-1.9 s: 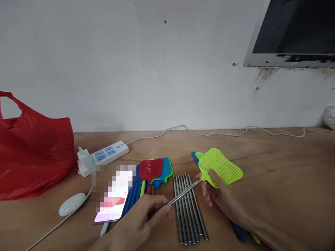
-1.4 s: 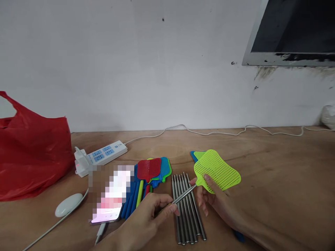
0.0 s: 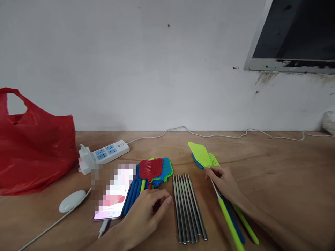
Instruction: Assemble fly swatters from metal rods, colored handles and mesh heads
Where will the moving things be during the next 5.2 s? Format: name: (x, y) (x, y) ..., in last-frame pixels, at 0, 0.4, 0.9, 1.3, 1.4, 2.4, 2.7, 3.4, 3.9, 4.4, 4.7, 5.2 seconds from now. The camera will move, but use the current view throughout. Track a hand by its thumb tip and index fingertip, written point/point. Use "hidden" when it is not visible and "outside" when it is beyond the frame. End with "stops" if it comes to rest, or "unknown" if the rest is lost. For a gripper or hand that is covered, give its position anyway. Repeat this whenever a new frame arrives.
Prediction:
red handle: (150, 187) (150, 187) (150, 187) (150, 187) (150, 187) (159, 216) (164, 212) (171, 207) (165, 207) (175, 198) (174, 198) (196, 202)
metal rod: (197, 206) (197, 206) (197, 206) (197, 206) (197, 206) (205, 203) (208, 190) (197, 182) (196, 187) (195, 183) (196, 184) (206, 177)
left hand: (172, 196)/(168, 212) (167, 199)/(168, 210) (156, 184)/(155, 187) (151, 184)/(144, 193) (151, 187)/(144, 196) (169, 199)/(159, 211) (172, 203)/(164, 214) (176, 211)/(171, 215) (176, 204)/(170, 210) (172, 200)/(170, 214) (171, 201)/(171, 211) (163, 196)/(162, 205)
right hand: (204, 166)/(209, 181) (203, 172)/(210, 183) (206, 175)/(210, 180) (201, 179)/(203, 183) (198, 184)/(201, 188) (201, 193)/(206, 199) (203, 179)/(205, 185) (205, 173)/(197, 180) (198, 185)/(198, 184) (204, 174)/(202, 177) (201, 179)/(198, 180) (208, 168)/(203, 174)

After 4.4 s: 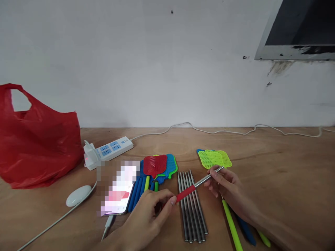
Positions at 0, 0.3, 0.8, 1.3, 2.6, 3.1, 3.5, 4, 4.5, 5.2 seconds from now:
red handle: (180, 197) (180, 196) (203, 201) (230, 218) (245, 223) (245, 222) (244, 222) (245, 221) stops
metal rod: (202, 181) (203, 182) (213, 175) (220, 179) (219, 186) (218, 185) (217, 185) (214, 189) (206, 195) (204, 194)
red mesh head: (155, 165) (155, 165) (155, 165) (156, 163) (165, 176) (165, 176) (164, 175) (166, 179) (168, 179) (167, 173)
left hand: (177, 198)/(175, 212) (176, 199)/(176, 209) (168, 194)/(167, 202) (163, 184)/(163, 174) (168, 190)/(163, 168) (167, 187)/(163, 166) (166, 188)/(162, 163) (166, 182)/(159, 159) (159, 171)/(158, 159) (158, 170)/(158, 160)
right hand: (211, 172)/(208, 174) (208, 176)/(204, 178) (215, 165)/(210, 171) (214, 165)/(214, 177) (209, 168)/(209, 183) (209, 169)/(209, 184) (209, 168)/(206, 183) (207, 181)/(196, 184) (203, 192)/(198, 193) (204, 196)/(198, 194)

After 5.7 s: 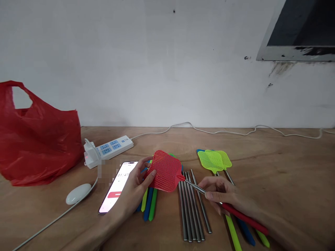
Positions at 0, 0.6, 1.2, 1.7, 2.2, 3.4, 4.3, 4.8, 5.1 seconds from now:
red handle: (245, 219) (246, 221) (247, 222) (248, 228) (247, 225) (229, 232) stops
metal rod: (203, 192) (203, 196) (202, 195) (201, 198) (218, 186) (200, 181) stops
red mesh head: (166, 172) (166, 172) (167, 173) (170, 178) (191, 146) (200, 160) stops
green handle: (153, 204) (153, 204) (153, 204) (153, 204) (153, 204) (153, 204) (154, 208) (160, 210) (159, 208)
metal rod: (202, 202) (202, 202) (202, 202) (202, 202) (202, 202) (202, 202) (203, 202) (206, 206) (207, 206)
left hand: (158, 168)/(157, 158) (159, 168)/(156, 154) (157, 170)/(156, 157) (160, 175)/(158, 158) (160, 174)/(160, 158) (161, 183)/(159, 185) (159, 190)/(152, 198) (167, 205)/(155, 213) (165, 199)/(153, 209)
right hand: (204, 195)/(198, 193) (203, 196)/(195, 195) (201, 198)/(193, 200) (200, 200)/(193, 201) (211, 174)/(206, 181) (208, 180)/(205, 183) (201, 195)/(200, 199) (201, 193)/(205, 198) (203, 192)/(206, 195)

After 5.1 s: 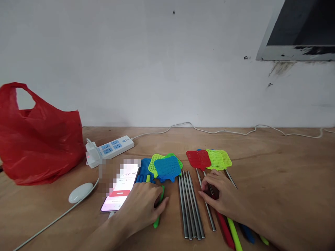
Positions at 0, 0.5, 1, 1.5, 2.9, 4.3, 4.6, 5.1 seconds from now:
green handle: (160, 205) (162, 198) (171, 200) (174, 199) (173, 194) (178, 193) (211, 189) (236, 201)
metal rod: (207, 204) (209, 202) (212, 200) (214, 178) (196, 182) (197, 180) (218, 163) (223, 169)
left hand: (165, 197)/(154, 208) (164, 196)/(154, 208) (172, 201)/(164, 208) (172, 202)/(167, 206) (172, 197)/(175, 195) (174, 201)/(172, 212) (178, 190)/(182, 184) (173, 184)/(176, 171)
right hand: (203, 191)/(206, 193) (206, 192)/(202, 187) (210, 194)/(205, 184) (212, 168)/(210, 166) (209, 175)/(205, 174) (209, 171)/(204, 173) (217, 158)/(211, 168) (217, 158)/(215, 170)

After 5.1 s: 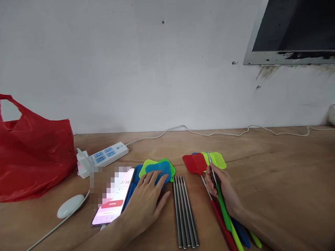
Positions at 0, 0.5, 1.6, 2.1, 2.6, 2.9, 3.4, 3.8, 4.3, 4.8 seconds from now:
green handle: (224, 208) (224, 209) (225, 212) (225, 213) (229, 221) (228, 226) (227, 224) (226, 224) (229, 226) (230, 229)
metal rod: (214, 174) (213, 175) (211, 177) (211, 178) (201, 190) (197, 201) (195, 195) (194, 198) (196, 198) (197, 199)
green mesh head: (171, 167) (171, 167) (175, 175) (169, 170) (161, 166) (159, 163) (157, 166) (157, 167) (159, 168) (162, 171)
left hand: (168, 191)/(171, 177) (166, 182)/(173, 183) (162, 176)/(159, 172) (163, 178)/(160, 180) (160, 176)/(158, 173) (162, 179)/(161, 176) (166, 184)/(163, 182) (167, 188)/(163, 185) (170, 190)/(167, 188) (174, 193)/(169, 191)
right hand: (209, 162)/(208, 174) (210, 164)/(206, 175) (206, 165)/(203, 176) (205, 166)/(203, 178) (196, 180)/(187, 189) (190, 193)/(180, 196) (191, 192)/(180, 192) (188, 198)/(179, 196) (189, 198)/(183, 195) (187, 196)/(180, 198)

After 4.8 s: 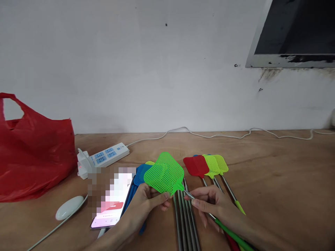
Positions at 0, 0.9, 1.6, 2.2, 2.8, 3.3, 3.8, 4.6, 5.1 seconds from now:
green handle: (234, 236) (227, 233) (168, 218) (157, 219) (158, 207) (163, 204) (195, 222) (216, 231) (216, 231)
metal rod: (199, 204) (205, 208) (191, 191) (188, 193) (190, 186) (187, 189) (200, 185) (205, 194) (205, 198)
green mesh head: (164, 174) (172, 171) (219, 166) (220, 164) (231, 164) (219, 170) (206, 154) (195, 163) (194, 166)
left hand: (175, 196)/(170, 194) (161, 173)/(158, 166) (180, 199)/(176, 212) (181, 209)/(166, 227) (168, 206)/(164, 217) (176, 200)/(171, 216) (168, 204)/(169, 214) (160, 195)/(162, 185) (157, 191)/(157, 181)
right hand: (189, 200)/(181, 202) (193, 189)/(190, 201) (202, 179)/(198, 183) (201, 182)/(202, 181) (213, 168)/(209, 175) (198, 178)/(192, 182) (199, 166)/(199, 175) (197, 181)/(198, 179) (197, 182)/(197, 184)

